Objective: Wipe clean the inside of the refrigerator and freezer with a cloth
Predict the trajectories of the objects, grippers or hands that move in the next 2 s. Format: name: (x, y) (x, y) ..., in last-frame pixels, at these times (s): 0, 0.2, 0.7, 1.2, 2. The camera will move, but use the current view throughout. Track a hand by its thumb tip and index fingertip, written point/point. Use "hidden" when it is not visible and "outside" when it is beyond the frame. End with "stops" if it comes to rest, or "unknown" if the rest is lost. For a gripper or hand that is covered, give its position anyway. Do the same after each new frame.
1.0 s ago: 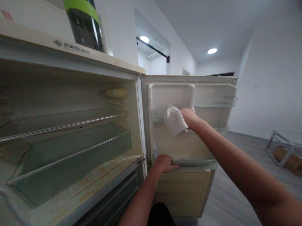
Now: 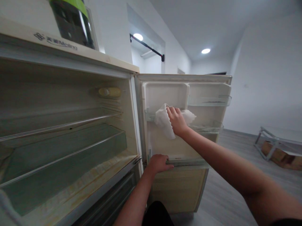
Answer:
white cleaning cloth: (166, 121) (149, 119) (172, 122) (167, 77) (171, 95)
right hand: (167, 118)/(163, 110) (148, 115)/(148, 114) (175, 118)/(173, 116) (170, 98)/(164, 87) (171, 101)/(166, 96)

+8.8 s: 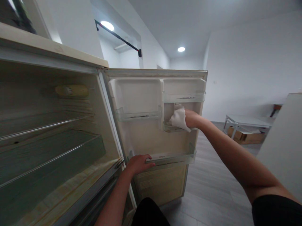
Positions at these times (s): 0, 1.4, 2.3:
white cleaning cloth: hidden (171, 129) (199, 131)

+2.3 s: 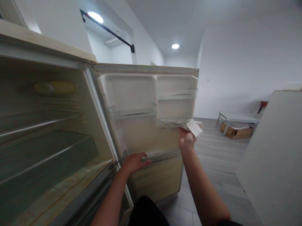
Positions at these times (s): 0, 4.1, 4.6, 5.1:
white cleaning cloth: (193, 128) (148, 149) (156, 143) (152, 141)
refrigerator door with clear shelves: (154, 116) (161, 118) (158, 115) (159, 114)
right hand: (193, 124)/(183, 116) (152, 154)/(145, 148) (159, 142)/(161, 133) (148, 141)/(151, 130)

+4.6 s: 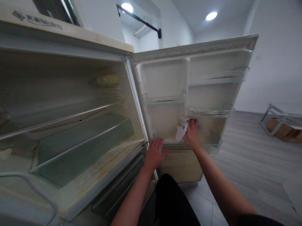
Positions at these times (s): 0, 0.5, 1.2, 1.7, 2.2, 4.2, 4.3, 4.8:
white cleaning cloth: (182, 130) (178, 127) (160, 120) (180, 132) (196, 127) (164, 137) (161, 137) (187, 126)
right hand: (185, 129)/(187, 121) (174, 127)/(178, 117) (164, 126)/(158, 119) (187, 132)/(174, 128) (202, 129)/(193, 121) (169, 142)/(163, 141) (163, 140)/(159, 138) (196, 128)/(189, 125)

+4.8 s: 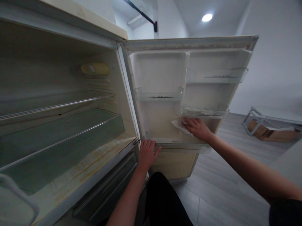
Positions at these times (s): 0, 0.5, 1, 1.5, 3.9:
white cleaning cloth: (181, 125) (178, 130) (154, 139) (196, 142) (160, 152)
left hand: (160, 148)/(157, 145) (161, 147)/(157, 145) (160, 148)/(157, 145) (160, 148)/(157, 146) (164, 174)/(164, 170)
right hand: (189, 127)/(183, 124) (182, 129)/(181, 129) (164, 142)/(160, 143) (199, 141)/(196, 142) (164, 152)/(164, 144)

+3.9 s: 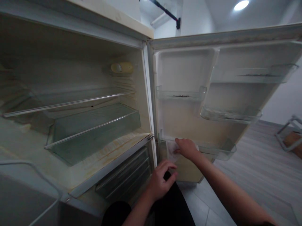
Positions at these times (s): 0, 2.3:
left hand: (176, 172)/(177, 169) (175, 149)/(172, 143)

